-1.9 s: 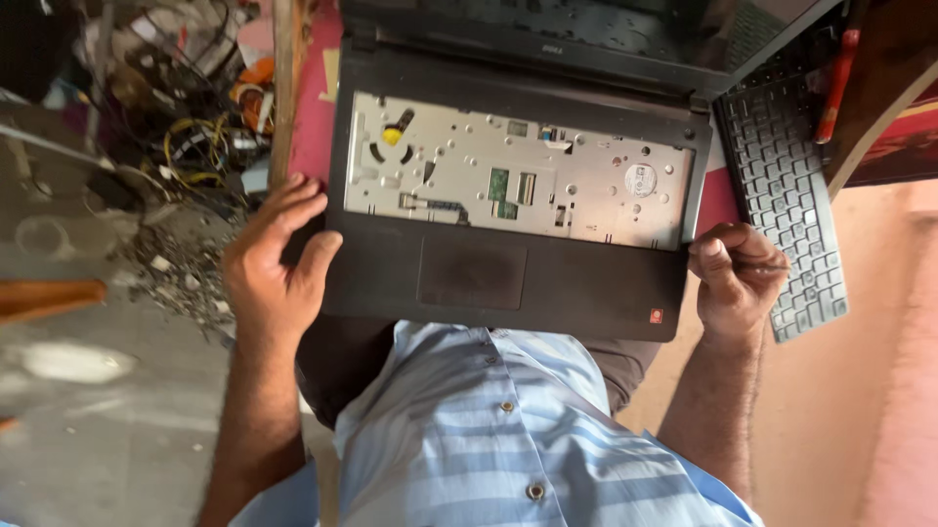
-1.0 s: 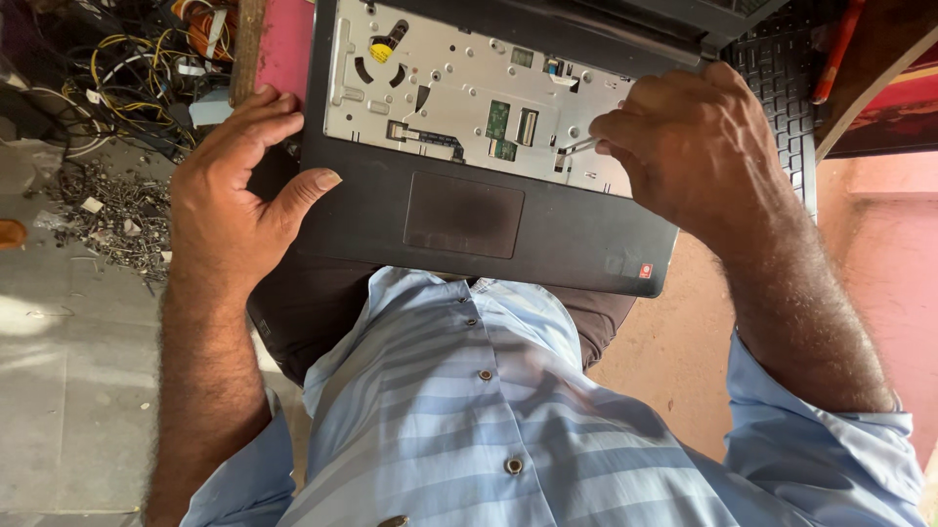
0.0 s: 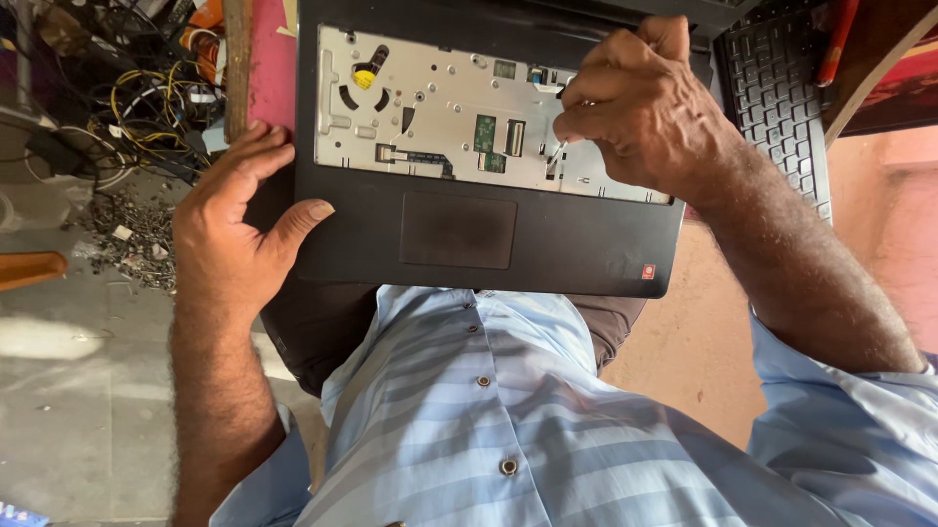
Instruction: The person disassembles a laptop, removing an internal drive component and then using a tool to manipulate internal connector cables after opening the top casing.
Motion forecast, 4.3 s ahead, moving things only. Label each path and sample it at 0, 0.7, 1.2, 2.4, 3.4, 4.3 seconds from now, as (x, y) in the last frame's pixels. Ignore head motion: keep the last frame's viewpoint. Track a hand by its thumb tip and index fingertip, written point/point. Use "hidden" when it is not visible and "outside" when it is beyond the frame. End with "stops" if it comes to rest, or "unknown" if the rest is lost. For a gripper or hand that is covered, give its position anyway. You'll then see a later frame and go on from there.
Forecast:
right hand: (581, 116)/(572, 137) (577, 132)/(574, 142) (574, 125)/(560, 144) (576, 140)/(576, 148) (570, 146)/(566, 148) (600, 117)/(595, 133)

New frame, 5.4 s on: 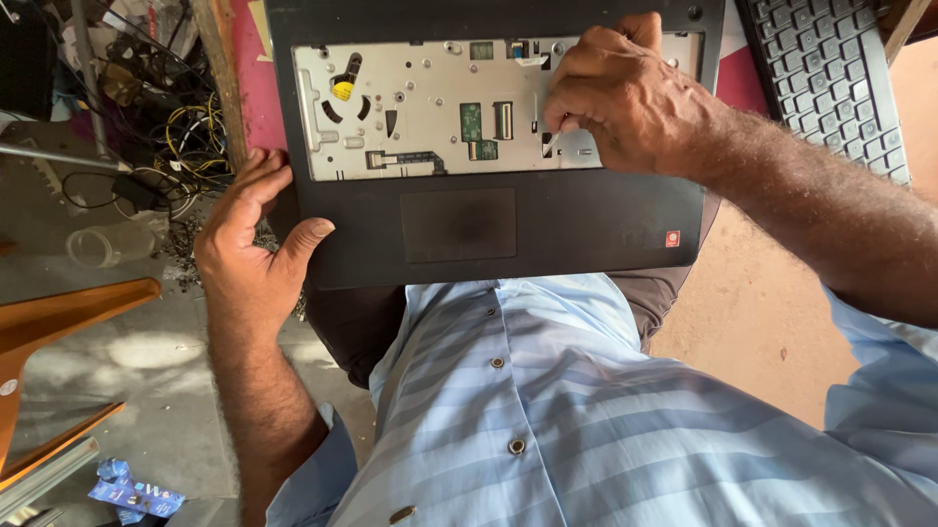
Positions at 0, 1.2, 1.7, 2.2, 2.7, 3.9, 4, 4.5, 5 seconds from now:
metal tweezers: (555, 136) (559, 135) (560, 131) (560, 127) (555, 134) (558, 129) (552, 133) (571, 120) (554, 134)
left hand: (337, 218)/(284, 169) (348, 231)/(284, 171) stops
right hand: (566, 116)/(563, 130) (574, 113)/(561, 129) (573, 150)/(548, 134) (594, 98)/(573, 112) (580, 119)/(562, 121) (581, 107)/(568, 114) (581, 114)/(570, 119) (590, 86)/(585, 106) (572, 118)/(569, 124)

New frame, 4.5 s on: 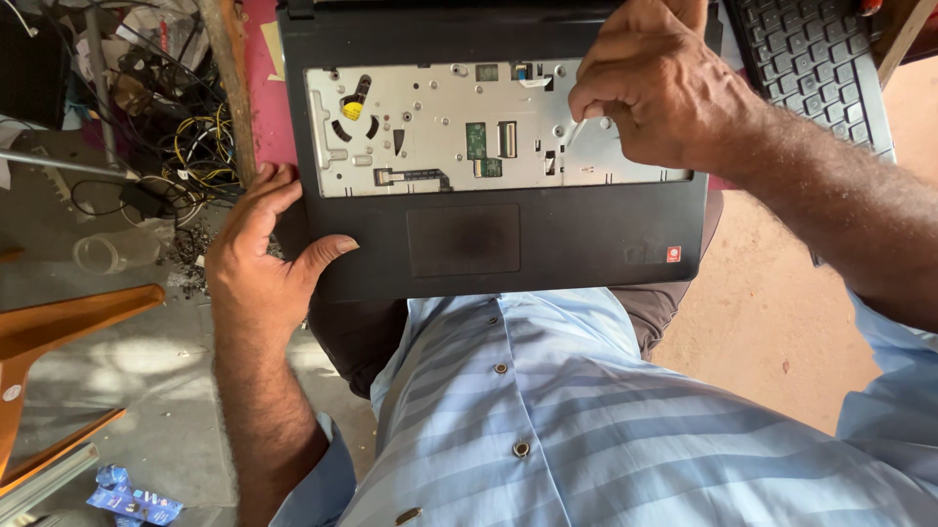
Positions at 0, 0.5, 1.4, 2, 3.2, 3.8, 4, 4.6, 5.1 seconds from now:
black Dell laptop: (498, 136) (496, 135) (496, 137) (498, 138) (492, 140) (489, 141) (483, 145) (488, 145) (480, 151)
metal tweezers: (575, 132) (559, 145) (573, 136) (563, 144) (569, 139) (560, 149) (561, 155) (567, 160) (588, 182)
right hand: (594, 99)/(589, 119) (576, 130)/(573, 136) (588, 108)/(587, 120) (590, 119)/(578, 126) (584, 109)/(588, 122) (588, 126)/(567, 137) (566, 132)/(568, 147) (593, 116)/(584, 140) (556, 194)/(554, 160)

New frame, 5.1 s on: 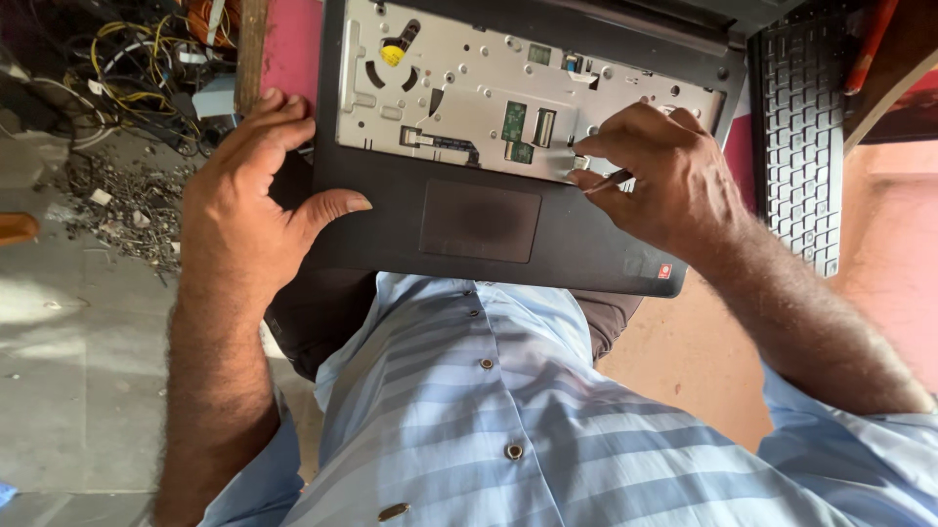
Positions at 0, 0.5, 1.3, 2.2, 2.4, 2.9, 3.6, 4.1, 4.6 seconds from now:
black Dell laptop: (520, 123) (511, 127) (514, 128) (519, 119) (519, 120) (532, 118) (540, 117) (529, 111) (524, 120)
metal tweezers: (613, 180) (626, 196) (631, 196) (627, 204) (630, 208) (612, 221) (711, 232) (730, 208) (746, 217)
white ribbon cable: (580, 164) (579, 166) (582, 167) (579, 169) (580, 170) (547, 166) stops
left hand: (369, 204)/(305, 129) (363, 207)/(298, 136) (362, 207)/(298, 138) (354, 202)/(293, 124) (356, 200)/(295, 121) (367, 204)/(299, 111) (301, 162)/(255, 121) (323, 159)/(286, 117) (347, 166)/(294, 111)
right hand: (576, 186)/(585, 151) (597, 173)/(601, 162) (595, 178)/(606, 150) (599, 177)/(611, 167) (605, 175)/(613, 166) (575, 204)/(597, 154) (702, 215)/(716, 183) (702, 203)/(695, 188) (704, 199)/(700, 189)

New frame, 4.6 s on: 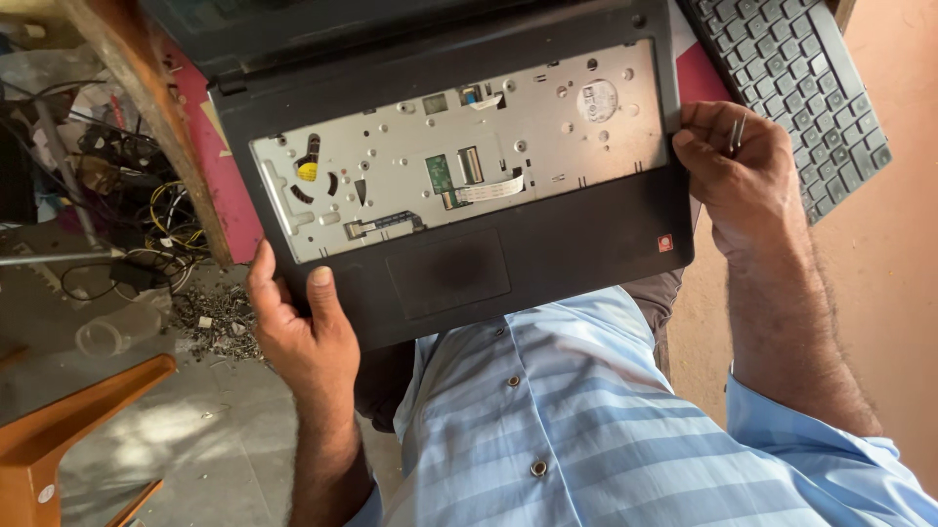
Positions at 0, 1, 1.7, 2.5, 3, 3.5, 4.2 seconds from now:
black Dell laptop: (454, 154) (458, 143) (464, 138) (462, 139) (464, 134) (470, 140) (462, 155)
metal tweezers: (736, 136) (733, 145) (732, 144) (677, 168) (678, 167) (681, 168) (695, 213)
left hand: (321, 266)/(266, 240) (306, 277)/(260, 245) (309, 275)/(284, 250) (281, 244)/(238, 203) (285, 226)/(242, 185) (292, 229)/(240, 189) (287, 233)/(272, 210)
right hand: (682, 136)/(674, 127) (679, 147)/(661, 136) (678, 144)/(666, 134) (716, 149)/(644, 121) (741, 167)/(639, 116) (729, 164)/(641, 97) (745, 214)/(649, 166)

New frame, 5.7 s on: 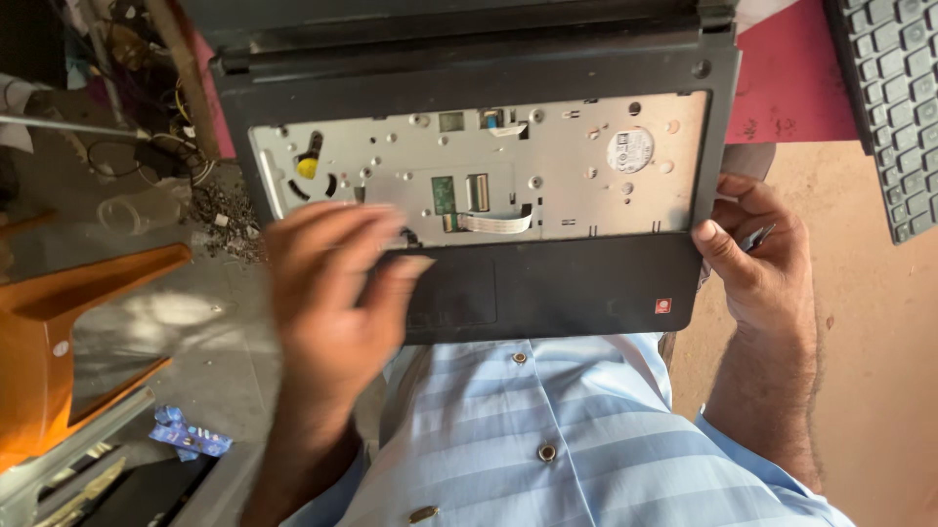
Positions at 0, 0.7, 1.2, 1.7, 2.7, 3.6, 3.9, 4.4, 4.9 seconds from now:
black Dell laptop: (476, 168) (483, 160) (483, 160) (483, 163) (487, 177) (442, 201) (438, 197) (425, 202) (426, 204)
metal tweezers: (756, 239) (755, 225) (761, 224) (763, 222) (527, 235) (534, 238) (532, 253) stops
white ribbon cable: (497, 224) (510, 216) (511, 213) (510, 215) (512, 228) (484, 220) stops
left hand: (411, 253)/(383, 216) (500, 217)/(478, 224) (488, 216)/(467, 231) (488, 216)/(467, 231) (482, 223)/(461, 236) (401, 261)/(376, 244) (407, 260)/(379, 239) stops
right hand: (698, 222)/(698, 181) (683, 217)/(697, 162) (690, 215)/(716, 167) (698, 218)/(713, 174) (496, 237)/(496, 205) (495, 233)/(490, 204) (490, 231)/(487, 215) stops

